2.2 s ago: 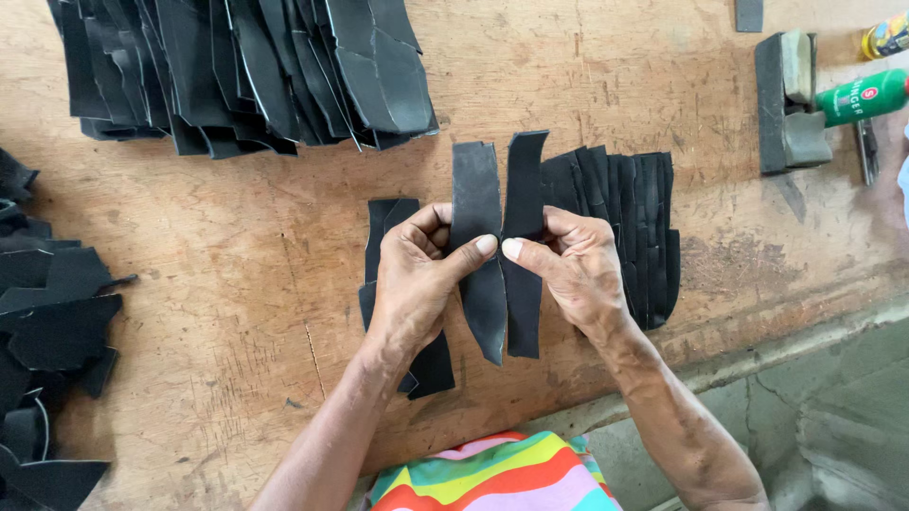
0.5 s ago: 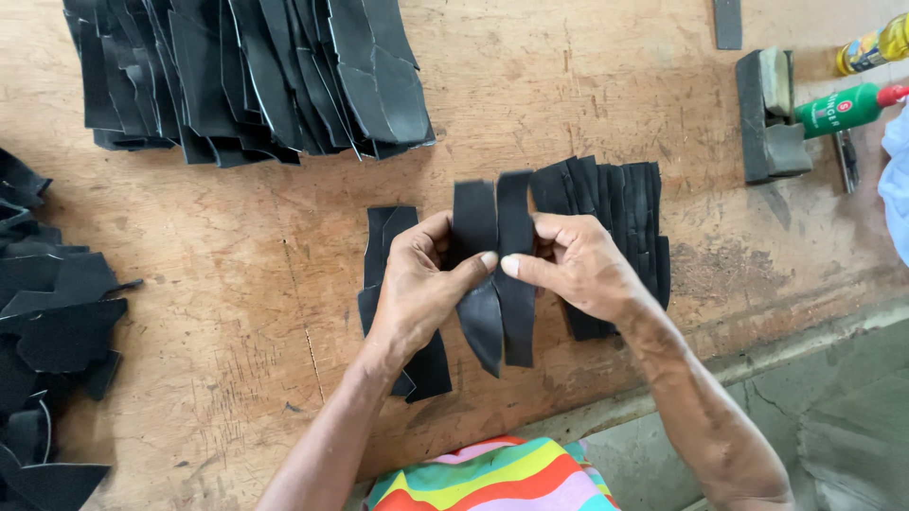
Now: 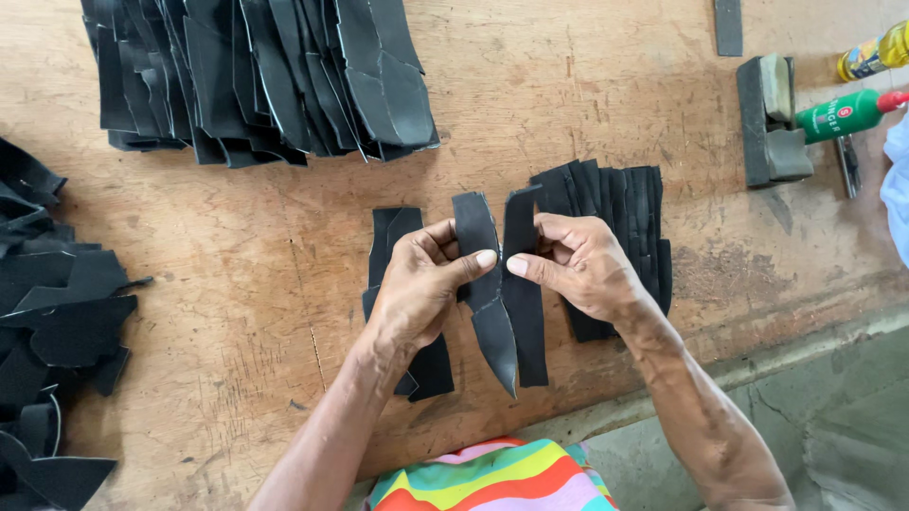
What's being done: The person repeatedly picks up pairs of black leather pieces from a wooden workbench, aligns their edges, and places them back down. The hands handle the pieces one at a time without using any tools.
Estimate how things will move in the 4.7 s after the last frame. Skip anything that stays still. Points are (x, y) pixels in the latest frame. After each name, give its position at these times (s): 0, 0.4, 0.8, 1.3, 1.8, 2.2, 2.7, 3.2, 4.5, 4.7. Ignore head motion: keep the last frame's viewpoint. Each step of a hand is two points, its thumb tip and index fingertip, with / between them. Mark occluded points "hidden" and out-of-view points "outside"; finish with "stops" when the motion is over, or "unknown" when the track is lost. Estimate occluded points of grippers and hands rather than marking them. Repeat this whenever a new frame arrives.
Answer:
pointed black leather piece: (484, 287) (483, 283) (480, 283) (479, 288) (475, 293) (470, 297) stops
narrow black leather strip: (523, 287) (523, 282) (519, 280) (518, 283) (511, 290) (505, 295) stops
left hand: (492, 257)/(494, 230) (494, 253)/(493, 229) (493, 251)/(489, 224) (493, 259)/(494, 226) (487, 255)/(486, 220) (484, 248)/(485, 220) (486, 248)/(482, 213) (487, 249)/(487, 220) stops
right hand: (514, 265)/(504, 246) (516, 260)/(508, 241) (512, 260)/(505, 248) (524, 251)/(531, 250) (509, 255)/(513, 259) (511, 243)/(516, 250) (519, 229)/(520, 257) (531, 215)/(521, 246) (503, 260)/(507, 267) (514, 248)/(510, 247)

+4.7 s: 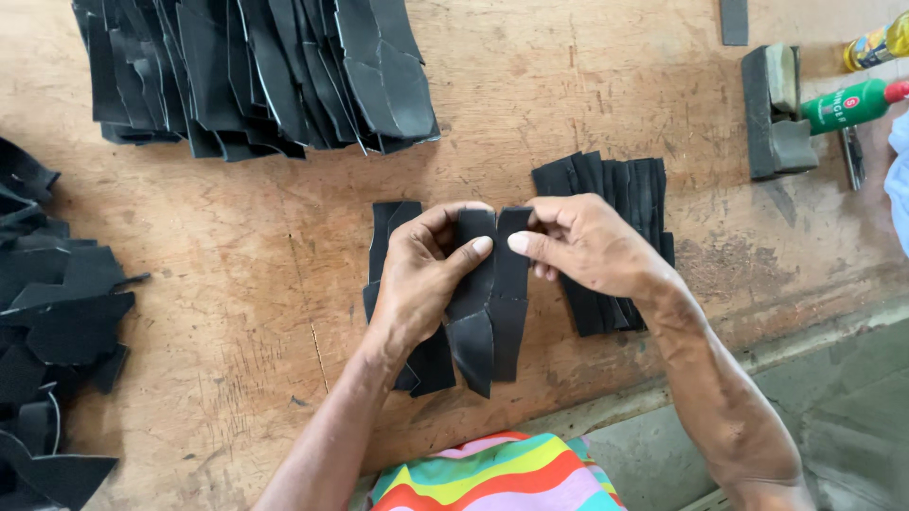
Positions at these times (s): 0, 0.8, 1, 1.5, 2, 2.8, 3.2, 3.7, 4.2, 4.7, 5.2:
pointed black leather piece: (470, 298) (471, 300) (470, 300) (475, 300) (473, 305) (473, 304) (474, 306) (475, 322) (487, 269) (492, 275) (522, 211)
narrow black leather strip: (507, 295) (506, 299) (506, 299) (512, 300) (510, 305) (509, 303) (507, 306) (504, 309) (530, 270) (531, 266) (499, 175)
left hand: (489, 242)/(489, 213) (488, 238)/(484, 211) (486, 236)/(482, 210) (494, 243)/(490, 215) (492, 239)/(488, 211) (495, 239)/(489, 208) (496, 236)/(489, 208) (495, 238)/(486, 219) (461, 208)/(457, 175) (495, 230)/(486, 198) (474, 228)/(438, 197)
right hand: (516, 242)/(512, 240) (509, 248)/(510, 250) (507, 245)/(506, 246) (520, 235)/(517, 233) (515, 242)/(515, 241) (515, 235)/(515, 240) (516, 235)/(513, 244) (511, 236)/(520, 253) (504, 224)/(503, 223) (523, 233)/(539, 246) (581, 239)/(550, 175)

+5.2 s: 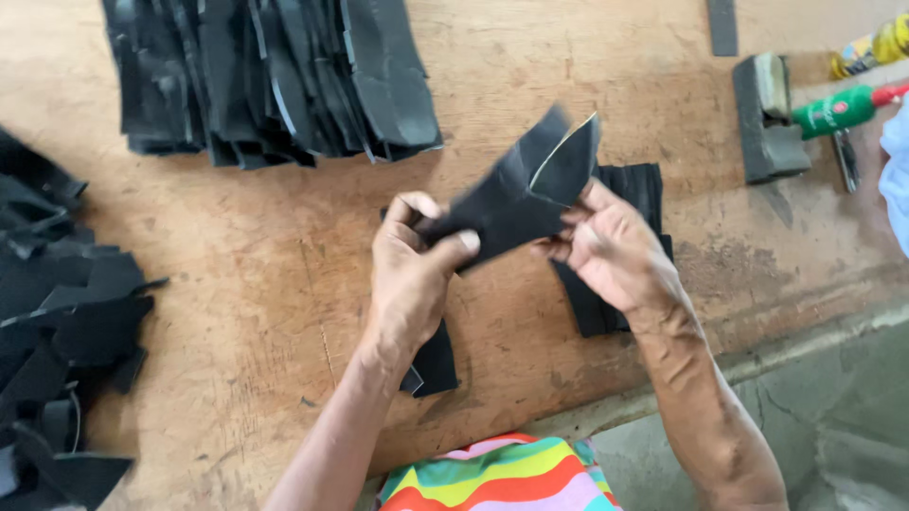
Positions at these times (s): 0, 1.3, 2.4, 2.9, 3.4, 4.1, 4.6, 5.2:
pointed black leather piece: (523, 216) (541, 276) (532, 263) (537, 256) (531, 263) (530, 271) (539, 276) (540, 292)
narrow black leather strip: (500, 182) (498, 296) (495, 284) (495, 247) (490, 250) (492, 253) (499, 266) (496, 283)
left hand: (477, 233)/(442, 204) (512, 265)/(508, 250) (501, 254)/(478, 247) (506, 253)/(495, 227) (500, 254)/(488, 227) (506, 258)/(499, 220) (509, 268)/(512, 255) (506, 263)/(506, 248)
right hand: (581, 241)/(550, 182) (536, 261)/(528, 245) (530, 239)/(525, 240) (532, 251)/(526, 239) (527, 254)/(517, 236) (523, 264)/(519, 249) (536, 286)/(530, 274) (534, 273)/(530, 259)

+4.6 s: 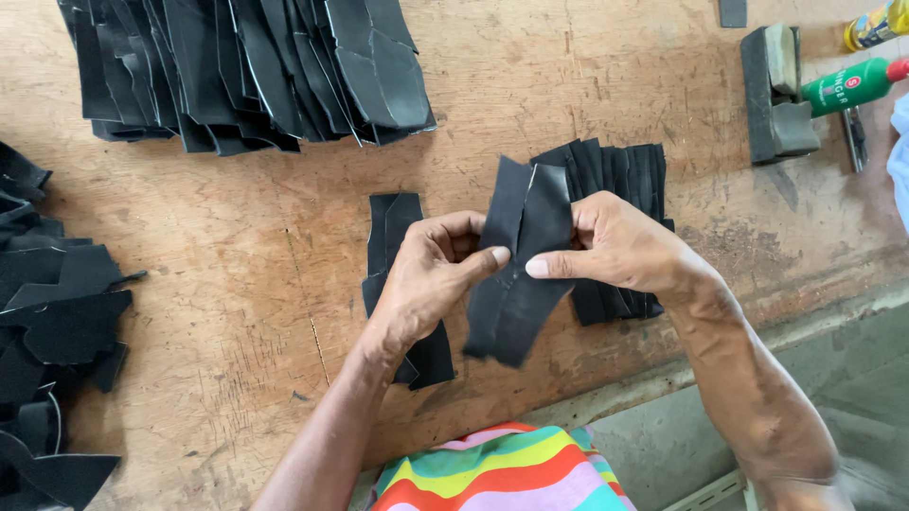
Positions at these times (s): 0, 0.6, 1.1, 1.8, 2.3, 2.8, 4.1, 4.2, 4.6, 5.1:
pointed black leather piece: (537, 263) (538, 279) (534, 278) (530, 278) (532, 276) (529, 280) (537, 293) (538, 290) (530, 289) (529, 293)
narrow black leather strip: (496, 253) (493, 270) (493, 266) (487, 272) (490, 271) (489, 273) (496, 291) (498, 287) (490, 286) (488, 290)
left hand: (507, 254)/(509, 241) (504, 250)/(503, 234) (505, 249)/(504, 230) (500, 245)/(499, 218) (498, 240)/(498, 207) (498, 243)/(495, 207) (498, 242)/(503, 217) (497, 242)/(503, 217) (495, 239)/(492, 209) (490, 236)/(488, 206)
right hand: (535, 273)/(528, 260) (532, 259)/(528, 245) (525, 263)/(517, 246) (524, 255)/(516, 243) (524, 240)/(516, 229) (525, 245)/(514, 228) (526, 246)/(507, 225) (526, 243)/(506, 225) (521, 242)/(504, 223) (521, 240)/(507, 215)

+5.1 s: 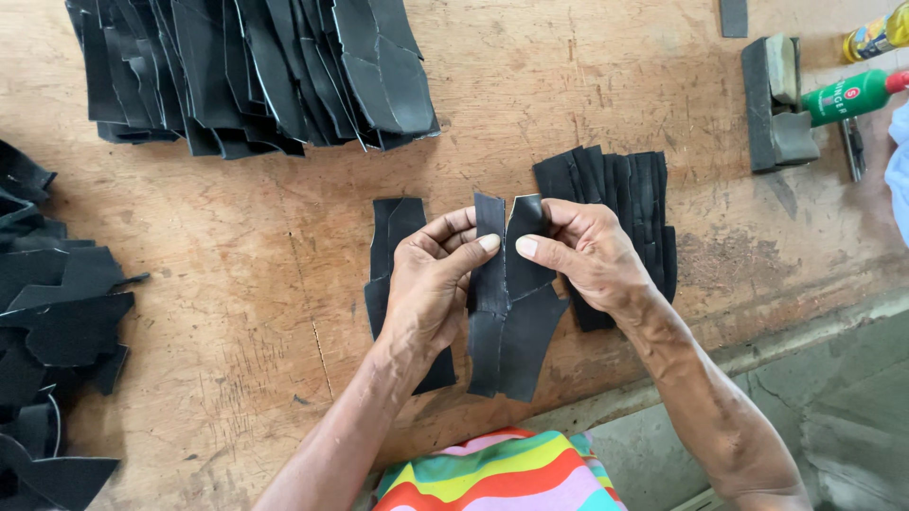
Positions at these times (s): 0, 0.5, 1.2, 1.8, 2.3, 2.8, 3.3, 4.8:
right hand: (522, 245)/(508, 221) (518, 245)/(507, 226) (525, 239)/(524, 233) (519, 243)/(520, 236) (521, 234)/(519, 219) (519, 235)/(518, 223) (515, 237)/(513, 230) (512, 235)/(506, 234)

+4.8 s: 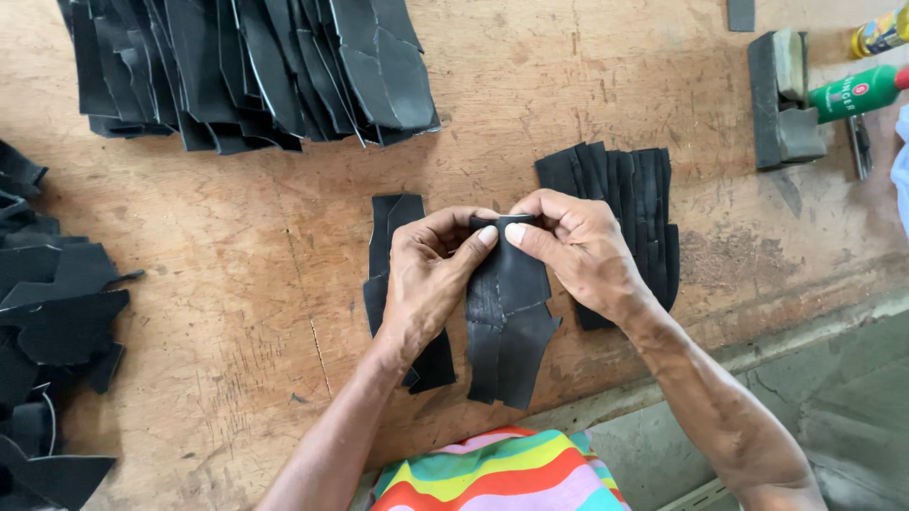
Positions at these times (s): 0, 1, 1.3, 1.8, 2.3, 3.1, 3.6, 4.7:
pointed black leather piece: (525, 308) (532, 298) (510, 281) (499, 259) (517, 64) (416, 61) stops
narrow black leather strip: (486, 305) (493, 302) (471, 290) (464, 282) (471, 80) (384, 60) stops
tapered black leather piece with seam: (378, 288) (378, 288) (378, 288) (378, 288) (378, 288) (378, 288) (378, 288) (486, 293)
left hand: (494, 233)/(499, 218) (499, 230)/(499, 207) (467, 199)/(481, 207) (428, 182)/(451, 185) (386, 175)/(433, 185) (364, 169)/(386, 167) (362, 162)/(386, 159) (503, 250)/(504, 224)
right hand: (513, 232)/(508, 231) (515, 214)/(514, 211) (539, 230)/(514, 219) (516, 276)/(509, 246) (536, 85)/(533, 42) (410, 265)/(418, 201) (408, 262)/(416, 187) (570, 217)/(590, 201)

